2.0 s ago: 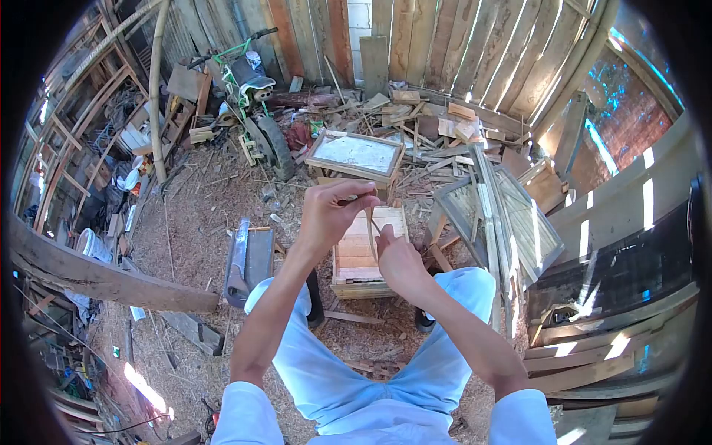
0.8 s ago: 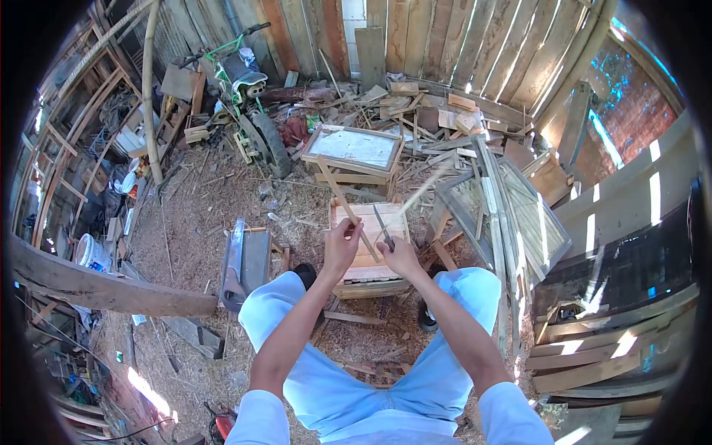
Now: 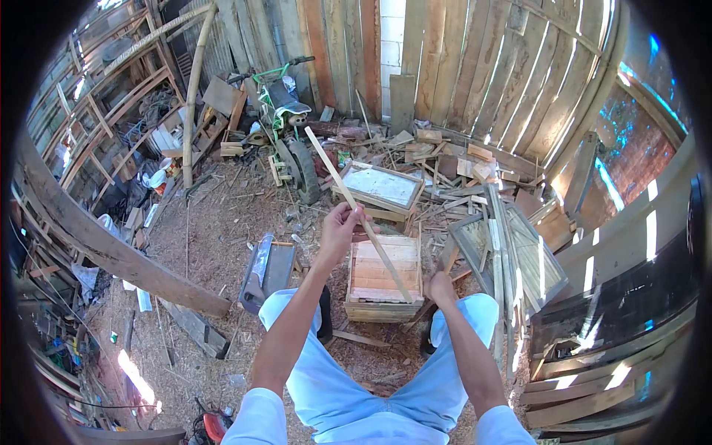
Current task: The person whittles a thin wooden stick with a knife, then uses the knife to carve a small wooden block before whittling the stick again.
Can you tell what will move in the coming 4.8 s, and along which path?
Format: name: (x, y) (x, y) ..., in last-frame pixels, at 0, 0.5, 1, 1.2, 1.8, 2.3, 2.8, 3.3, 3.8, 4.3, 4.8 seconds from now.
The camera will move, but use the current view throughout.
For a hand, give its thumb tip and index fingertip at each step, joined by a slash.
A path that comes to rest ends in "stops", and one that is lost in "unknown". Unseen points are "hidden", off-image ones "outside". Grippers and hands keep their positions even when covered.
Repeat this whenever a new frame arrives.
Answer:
knife with black handle: (433, 278) (436, 232) (431, 206) (425, 203) (394, 236) (393, 240) (391, 240) (389, 233) (388, 222) (393, 230) (396, 230)
thin wooden stick: (358, 214) (380, 226) (402, 251) (398, 248) (389, 254) (394, 258) (395, 257) (393, 253) (382, 238) stops
left hand: (358, 204)/(362, 207) (373, 213)/(372, 215) (416, 248)/(422, 233) (400, 236)/(399, 228) (390, 259)/(392, 242) (388, 262)/(393, 246) (388, 262)/(392, 243) (387, 259)/(390, 239) (365, 212)/(364, 189) (438, 165)/(449, 133) (437, 180)/(449, 159)
right hand: (427, 272)/(433, 277) (432, 258)/(429, 262) (433, 233)/(430, 231) (426, 230)/(418, 226) (399, 262)/(395, 239) (403, 271)/(400, 242) (400, 272)/(399, 242) (395, 264)/(396, 241) (396, 245)/(403, 223) (398, 249)/(406, 224) (400, 250)/(406, 229)

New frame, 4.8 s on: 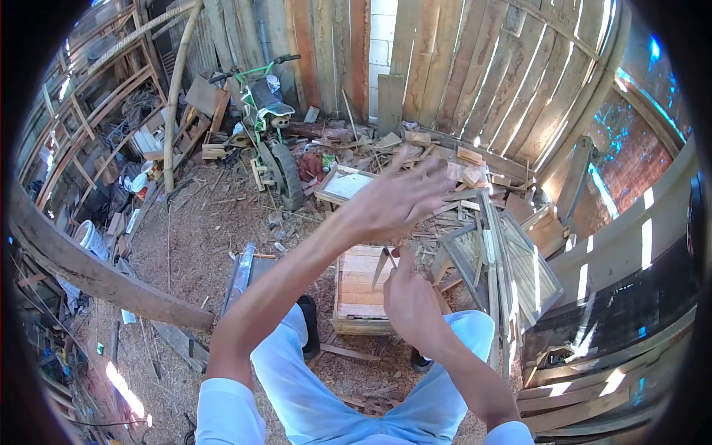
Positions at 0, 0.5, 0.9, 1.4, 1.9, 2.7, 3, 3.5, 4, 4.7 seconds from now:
knife with black handle: (390, 257) (394, 250) (386, 248) (370, 267) (381, 275) (379, 275) (374, 274) (381, 291) (401, 259) (454, 259)
thin wooden stick: (380, 266) (383, 262) (379, 261) (378, 259) (384, 269) (384, 267) (377, 268) (369, 260) (354, 219) (407, 264)
left hand: (441, 203)/(452, 176) (445, 206)/(447, 185) (423, 180)/(430, 160) (370, 186)/(383, 181) (383, 252)/(387, 241) (380, 246)/(384, 237) (370, 246)/(373, 238) (367, 236)/(362, 210) (355, 217)/(355, 208) (376, 264)/(378, 267)
right hand: (394, 280)/(402, 255) (394, 273)/(401, 250) (395, 274)/(400, 251) (383, 292)/(391, 271) (384, 286)/(391, 292) (379, 283)/(385, 292) (375, 289)/(382, 293) (383, 300)/(389, 303) (395, 264)/(399, 259) (447, 262)/(449, 254)

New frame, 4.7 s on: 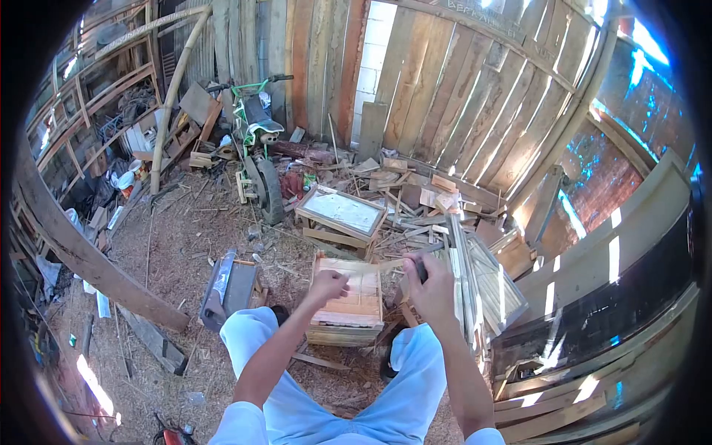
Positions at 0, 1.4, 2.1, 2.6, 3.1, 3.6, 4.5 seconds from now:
knife with black handle: (416, 258) (373, 281) (370, 274) (369, 271) (373, 289) stops
thin wooden stick: (376, 268) (365, 297) (354, 286) (360, 288) (370, 302) (372, 304) (358, 295)
left hand: (349, 271)/(351, 274) (368, 301)/(366, 287) (357, 288)/(360, 284) (364, 291)/(364, 280) (369, 305)/(369, 291) stops
right hand: (409, 260)/(411, 254) (378, 305)/(373, 285) (373, 297)/(368, 278) (374, 290)/(370, 273) (373, 313)/(379, 290) stops

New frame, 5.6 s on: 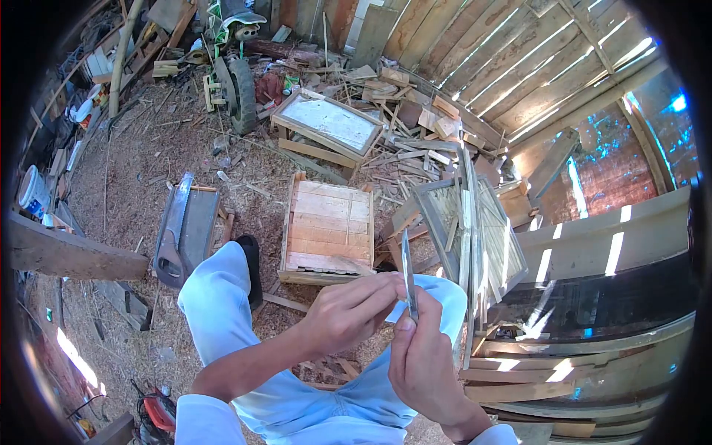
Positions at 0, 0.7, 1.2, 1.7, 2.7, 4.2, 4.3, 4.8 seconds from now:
knife with black handle: (408, 280) (412, 278) (414, 275) (410, 273) (403, 233) (405, 196) (403, 195) (403, 219)
thin wooden stick: (373, 275) (374, 275) (375, 276) (377, 278) (391, 264) (384, 226) (384, 228) (374, 248)
left hand: (390, 301)/(402, 282) (385, 298)/(404, 286) (387, 300)/(406, 286) (381, 304)/(404, 286) (387, 270)/(397, 252) (393, 220)/(393, 206) (395, 223)/(396, 211) (492, 163)/(492, 125)
right hand: (399, 326)/(414, 281) (399, 326)/(415, 280) (410, 317)/(416, 290) (396, 323)/(415, 294) (402, 279)/(422, 246) (420, 227)/(427, 212) (416, 232)/(428, 225) (406, 232)/(415, 236)

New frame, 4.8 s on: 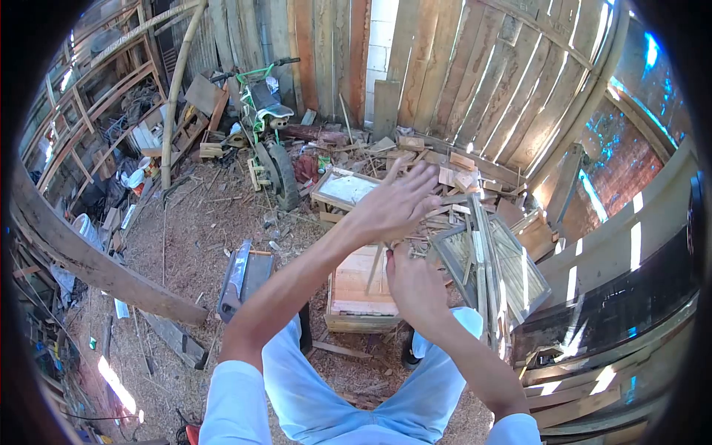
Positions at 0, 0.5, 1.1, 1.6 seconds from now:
knife with black handle: (389, 247) (385, 254) (382, 239) (378, 256)
left hand: (436, 200)/(441, 175) (432, 208)/(435, 191) (405, 186)/(407, 186) (380, 227)/(383, 216)
right hand: (391, 254)/(401, 258) (390, 259)/(393, 259) (387, 249)/(399, 255) (377, 259)/(384, 262)

